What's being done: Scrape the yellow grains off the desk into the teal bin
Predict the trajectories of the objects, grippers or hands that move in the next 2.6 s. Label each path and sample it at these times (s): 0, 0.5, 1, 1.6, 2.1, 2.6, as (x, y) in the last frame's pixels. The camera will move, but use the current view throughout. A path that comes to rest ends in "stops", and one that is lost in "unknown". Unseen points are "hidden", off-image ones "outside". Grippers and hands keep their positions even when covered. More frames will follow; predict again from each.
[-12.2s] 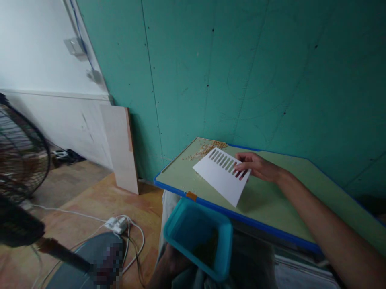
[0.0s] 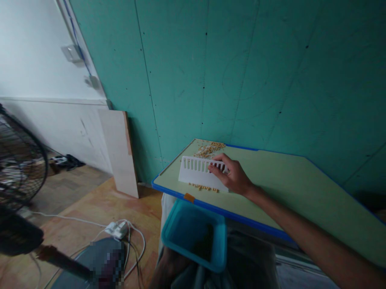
yellow grains: (207, 188) (207, 190) (206, 191) (206, 196) (202, 199) (200, 199)

